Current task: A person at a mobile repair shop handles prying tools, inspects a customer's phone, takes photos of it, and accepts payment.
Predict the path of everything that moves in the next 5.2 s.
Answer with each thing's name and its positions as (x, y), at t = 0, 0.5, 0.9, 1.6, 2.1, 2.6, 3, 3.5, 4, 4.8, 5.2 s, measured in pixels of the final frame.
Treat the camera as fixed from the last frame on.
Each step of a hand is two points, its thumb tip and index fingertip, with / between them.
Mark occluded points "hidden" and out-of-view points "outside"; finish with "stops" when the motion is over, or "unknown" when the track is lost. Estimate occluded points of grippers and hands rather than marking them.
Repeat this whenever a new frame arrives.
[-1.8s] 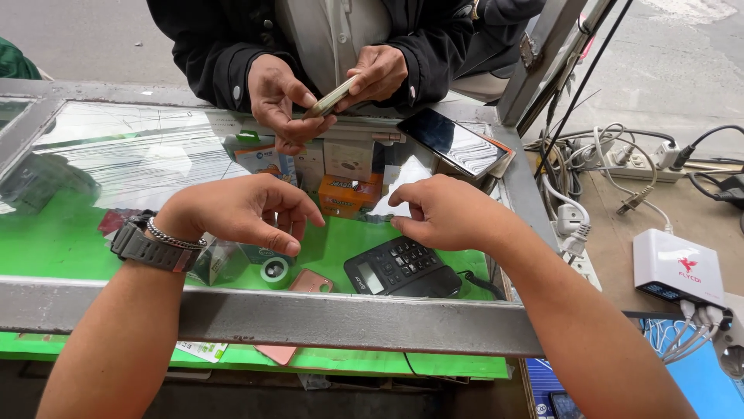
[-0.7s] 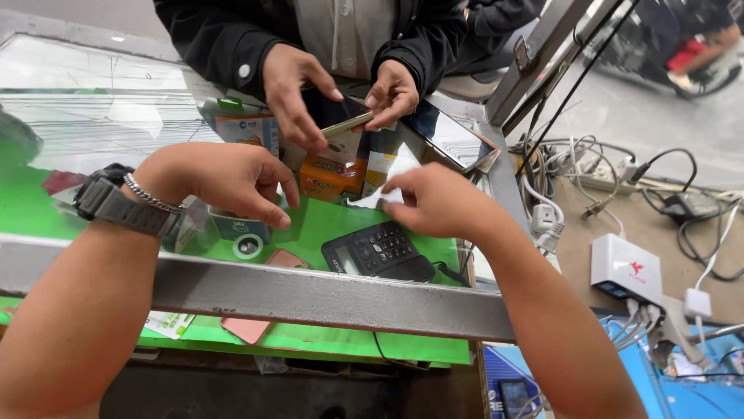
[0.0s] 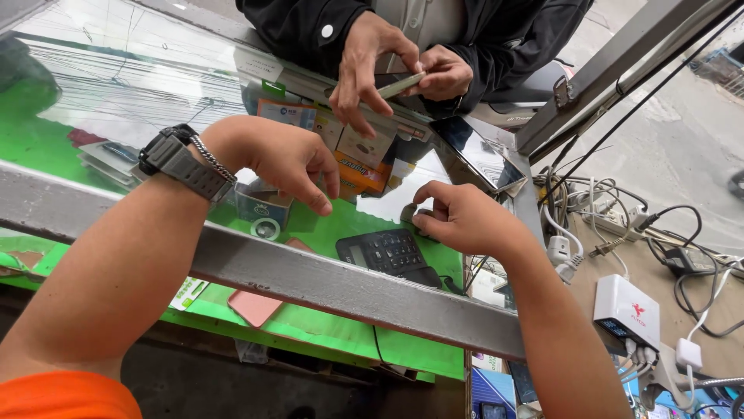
left hand: (330, 211)/(329, 199) (330, 213)/(328, 201) (329, 215)/(328, 202) (326, 215)/(325, 203) (311, 214)/(317, 208) (323, 212)/(330, 204) stops
right hand: (423, 220)/(416, 206) (423, 221)/(418, 207) (422, 220)/(417, 206) (422, 220)/(418, 208) (419, 224)/(417, 210) (420, 220)/(417, 212) (420, 218)/(414, 204) (428, 198)/(428, 181) (452, 171)/(420, 186) (501, 156)/(428, 201) (422, 203)/(418, 160)

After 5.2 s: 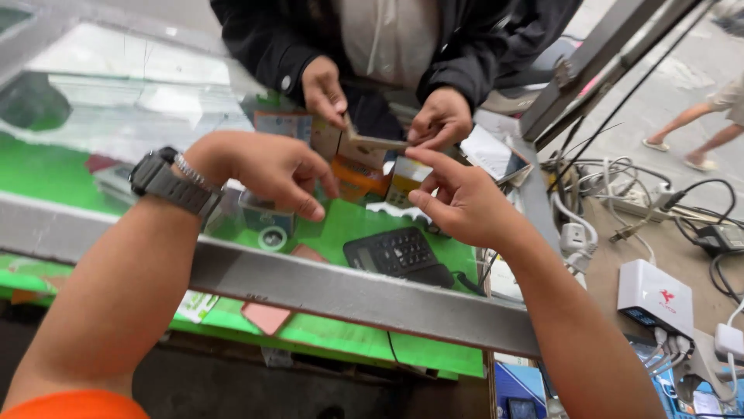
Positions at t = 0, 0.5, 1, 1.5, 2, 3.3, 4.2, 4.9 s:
right hand: (416, 198)/(409, 155) (408, 200)/(403, 146) (405, 202)/(403, 142) (402, 204)/(399, 142) (400, 206)/(399, 146) (396, 200)/(399, 141) (399, 199)/(395, 158) (413, 193)/(408, 176)

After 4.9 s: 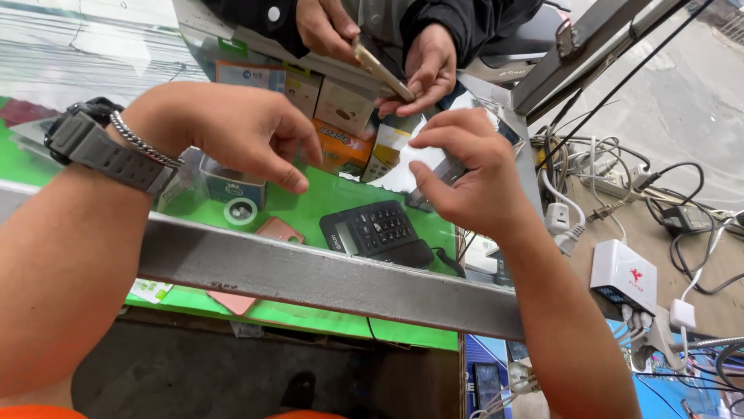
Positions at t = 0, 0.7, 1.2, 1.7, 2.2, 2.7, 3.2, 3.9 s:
left hand: (303, 189)/(309, 169) (326, 225)/(343, 171) (287, 208)/(300, 133) (340, 244)/(332, 179) (295, 209)/(303, 136) (312, 181)/(312, 143) (312, 169)/(312, 145) (305, 220)/(283, 171)
right hand: (409, 170)/(405, 150) (357, 222)/(355, 178) (406, 247)/(390, 173) (365, 244)/(367, 173) (419, 235)/(407, 173) (408, 215)/(434, 218) (423, 229)/(434, 241) (482, 304)/(483, 256)

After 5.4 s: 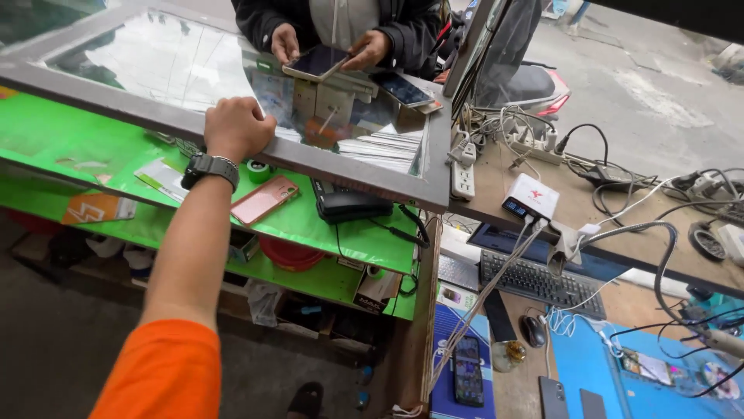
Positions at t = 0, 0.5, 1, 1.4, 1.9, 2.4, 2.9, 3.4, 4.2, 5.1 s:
left hand: (269, 119)/(258, 125) (262, 114)/(257, 123) (260, 115)/(257, 119) (258, 112)/(257, 120) stops

